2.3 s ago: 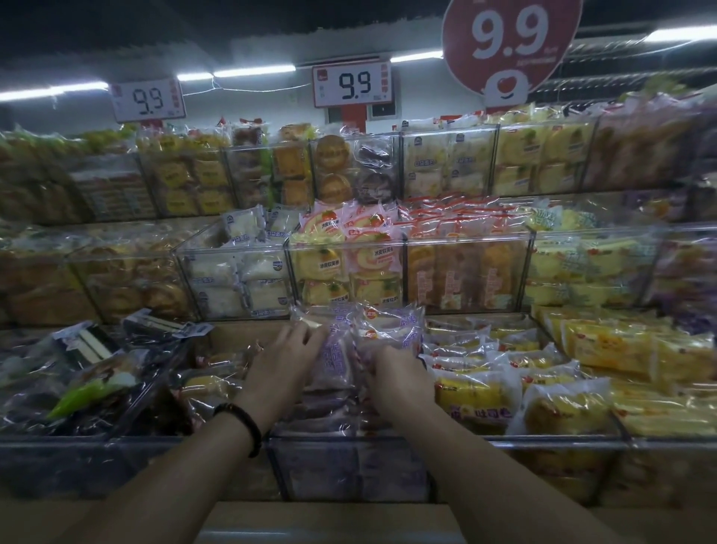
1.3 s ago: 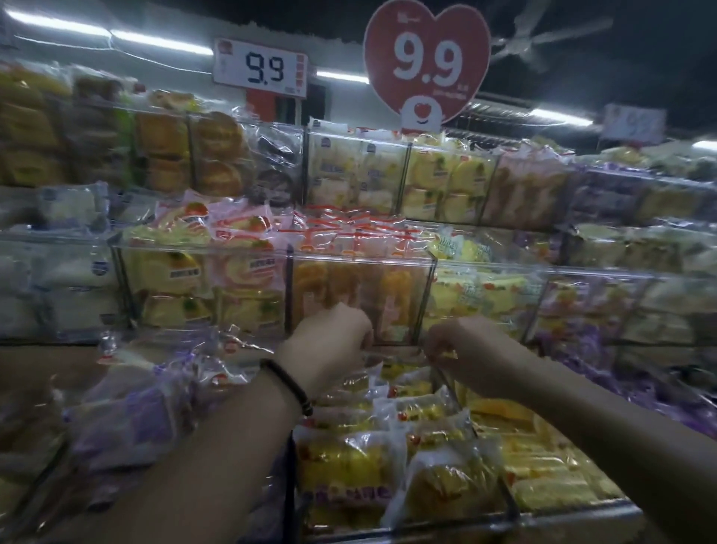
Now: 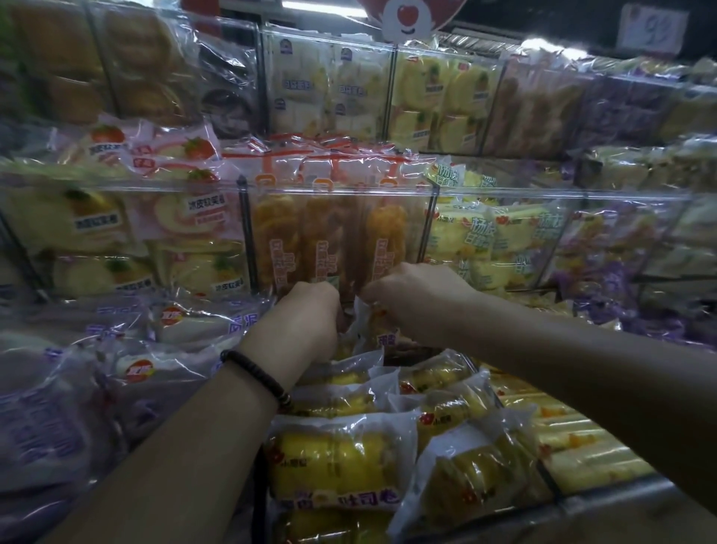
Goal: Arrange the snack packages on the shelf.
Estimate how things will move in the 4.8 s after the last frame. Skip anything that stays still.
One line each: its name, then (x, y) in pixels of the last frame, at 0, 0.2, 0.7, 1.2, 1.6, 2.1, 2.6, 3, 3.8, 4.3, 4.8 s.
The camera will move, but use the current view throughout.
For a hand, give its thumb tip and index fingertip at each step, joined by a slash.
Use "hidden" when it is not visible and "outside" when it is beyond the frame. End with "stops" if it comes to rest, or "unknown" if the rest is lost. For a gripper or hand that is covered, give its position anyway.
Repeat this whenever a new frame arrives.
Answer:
yellow toast roll in clear wrapper: (338, 400) (338, 400) (338, 400) (338, 400) (338, 400) (338, 400) (338, 400) (338, 400) (350, 395) (349, 387) (354, 389)
yellow toast roll in clear wrapper: (446, 411) (446, 411) (446, 411) (446, 411) (446, 411) (446, 411) (446, 411) (446, 411) (461, 406) (451, 398) (448, 401)
yellow toast roll in clear wrapper: (338, 371) (338, 371) (338, 371) (337, 370) (339, 369) (343, 351) (343, 362) (344, 364) hidden hidden hidden
yellow toast roll in clear wrapper: (431, 375) (431, 375) (431, 375) (427, 373) (423, 374) (422, 357) (416, 360) (417, 368) hidden hidden hidden
left hand: (323, 342)/(332, 320) (324, 340)/(333, 320) (328, 337)/(346, 327) (366, 355)/(382, 336) (354, 378)/(365, 360) (338, 357)/(344, 341) (329, 362)/(346, 352) (346, 355)/(345, 346) (347, 406)/(357, 383) (353, 395)/(361, 383) (352, 400)/(354, 384)
right hand: (388, 302)/(361, 294) (383, 308)/(366, 302) (392, 336)/(368, 332) (421, 370)/(394, 357) (405, 381)/(387, 375) (398, 323)/(383, 316) (400, 339)/(391, 338) (396, 355)/(367, 354) (444, 418)/(408, 393) (419, 384)/(404, 380) (414, 399)/(403, 393)

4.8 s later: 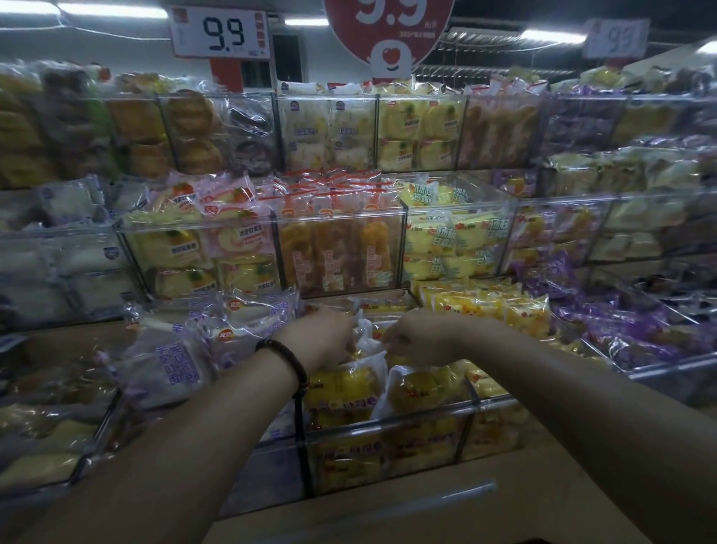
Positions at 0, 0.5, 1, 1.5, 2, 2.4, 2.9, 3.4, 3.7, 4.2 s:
yellow toast roll in clear wrapper: (344, 391) (344, 391) (344, 391) (347, 385) (352, 378) (349, 385) (351, 383) (431, 375) stops
yellow toast roll in clear wrapper: (423, 388) (423, 388) (423, 388) (419, 381) (419, 367) (413, 372) (417, 375) (422, 379) hidden hidden
yellow toast roll in clear wrapper: (412, 350) (403, 341) (403, 339) (405, 333) (405, 333) (405, 333) (405, 333) (405, 333) hidden hidden
left hand: (350, 351)/(353, 343) (350, 350)/(353, 344) (351, 351)/(355, 347) (381, 364)/(376, 345) (346, 376)/(367, 369) (353, 375)/(371, 349) (358, 380)/(383, 364) (429, 302)/(419, 303) (451, 271)/(456, 277) (464, 289)/(465, 281)
right hand: (389, 349)/(385, 348) (390, 337)/(371, 319) (382, 349)/(370, 339) (419, 393)/(392, 358) (413, 364)/(399, 343) (410, 371)/(383, 331) (410, 383)/(382, 348) (498, 308)/(489, 300) (532, 290)/(522, 290) (503, 294)/(490, 286)

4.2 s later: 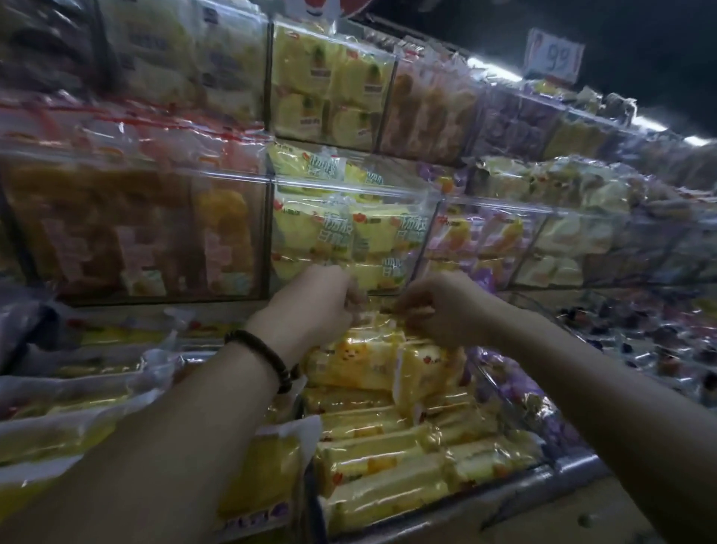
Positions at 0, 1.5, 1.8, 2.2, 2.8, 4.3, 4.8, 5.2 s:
yellow cake packet with cartoon print: (428, 375) (428, 375) (428, 375) (428, 375) (428, 375) (426, 364) (417, 356) (416, 360)
left hand: (356, 310)/(361, 298) (320, 312)/(350, 299) (328, 314)/(353, 299) (368, 329)/(366, 312) (350, 316)/(360, 311) (378, 373)/(382, 338) (380, 371)/(376, 339) (386, 369)/(383, 336)
right hand: (409, 321)/(393, 309) (389, 298)/(374, 289) (388, 319)/(382, 304) (413, 359)/(386, 330) (405, 322)/(382, 299) (419, 367)/(411, 331) (403, 372)/(400, 335) (431, 362)/(418, 321)

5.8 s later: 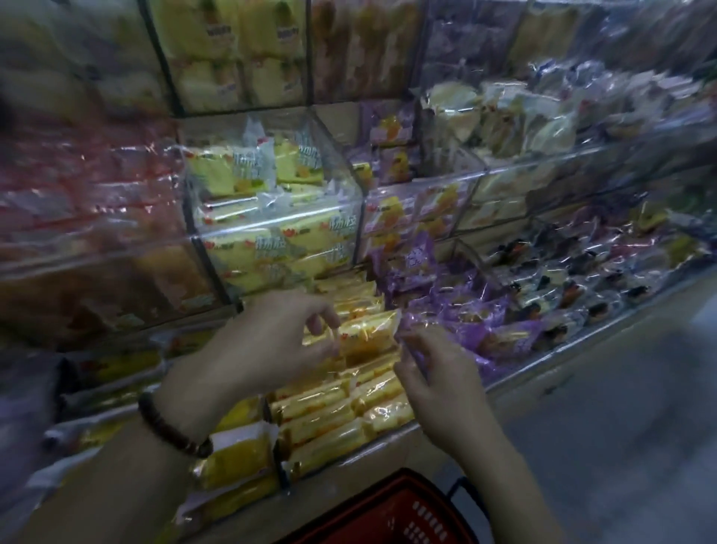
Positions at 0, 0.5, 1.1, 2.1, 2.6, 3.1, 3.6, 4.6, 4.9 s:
purple snack packet: (406, 265) (406, 265) (406, 265) (408, 267) (539, 251) (536, 233) (540, 243) stops
left hand: (342, 342)/(339, 323) (339, 320)/(323, 323) (450, 284)/(427, 285) (414, 263)/(398, 249) (421, 262)/(415, 255) (422, 281)/(416, 276) (423, 291)/(412, 281) (406, 297)/(399, 299) (416, 292)/(397, 278)
right hand: (398, 358)/(396, 336) (466, 327)/(456, 313) (524, 293)/(517, 287) (427, 254)/(425, 255) (552, 229)/(559, 239) (531, 230)/(534, 221) (447, 287)/(432, 267) (451, 278)/(436, 269) (457, 284)/(431, 263)

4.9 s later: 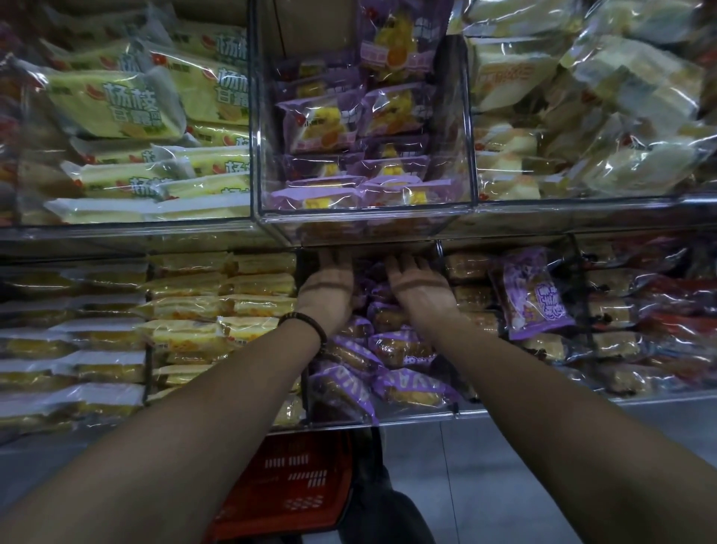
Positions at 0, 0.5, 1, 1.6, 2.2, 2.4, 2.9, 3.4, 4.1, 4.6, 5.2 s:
purple snack packet: (350, 354) (350, 354) (350, 354) (350, 354) (350, 354) (350, 354) (350, 354) (350, 354) (349, 357) (341, 331) (341, 328)
purple snack packet: (402, 349) (402, 349) (402, 349) (402, 349) (402, 349) (402, 349) (402, 349) (402, 349) (396, 349) (400, 335) (398, 329)
left hand: (352, 295)/(344, 267) (348, 334)/(351, 315) (350, 340)/(347, 320) (339, 300)/(333, 296) (334, 309)/(344, 310) (335, 316)/(342, 308) (330, 321)/(337, 314) (339, 321)/(350, 292) (355, 354)/(345, 340) (338, 333)/(342, 330) (350, 350)/(342, 333)
right hand: (404, 300)/(390, 262) (403, 327)/(403, 306) (397, 323)/(393, 309) (409, 324)/(402, 302) (408, 313)/(395, 295) (400, 307)/(393, 297) (400, 313)/(395, 309) (398, 335)/(393, 301) (415, 362)/(406, 338) (426, 346)/(412, 323) (416, 350)/(407, 331)

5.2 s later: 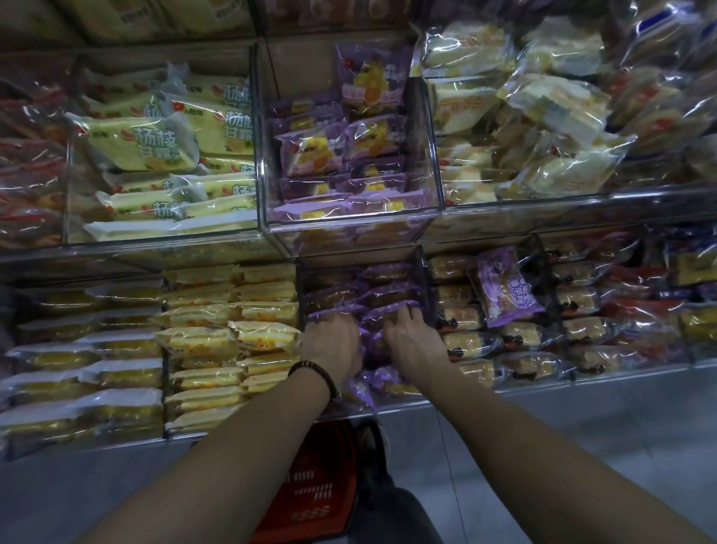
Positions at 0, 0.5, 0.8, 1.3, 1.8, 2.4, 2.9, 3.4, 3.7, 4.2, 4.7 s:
purple snack packet: (505, 286) (505, 286) (505, 286) (505, 286) (505, 286) (505, 286) (501, 278) (487, 284) (430, 309) (341, 374) (346, 372)
purple snack packet: (356, 391) (356, 391) (356, 391) (347, 386) (347, 366) (345, 359) (348, 369) (348, 369) (348, 369) hidden hidden
purple snack packet: (395, 382) (395, 382) (395, 382) (392, 379) (397, 356) (399, 353) (408, 360) stops
purple snack packet: (338, 326) (339, 323) (342, 340) (337, 342) hidden hidden hidden hidden hidden hidden hidden
purple snack packet: (389, 325) (388, 323) (391, 342) (399, 343) hidden hidden hidden hidden hidden hidden hidden
left hand: (347, 346)/(339, 331) (339, 338)/(342, 322) (355, 337)/(349, 304) (343, 382)/(350, 362) (336, 363)/(336, 353) (330, 365)/(338, 351) (356, 355)/(346, 334) (354, 336)/(348, 332) (355, 332)/(363, 325) (329, 400)/(332, 377) (325, 387)/(330, 369)
right hand: (406, 343)/(397, 327) (403, 347)/(399, 322) (402, 354)/(400, 324) (407, 418)/(404, 380) (425, 380)/(412, 355) (415, 367)/(403, 347) (484, 319)/(498, 300) (477, 300)/(500, 293) (441, 338)/(450, 313) (359, 402)/(350, 365) (359, 393)/(352, 371)

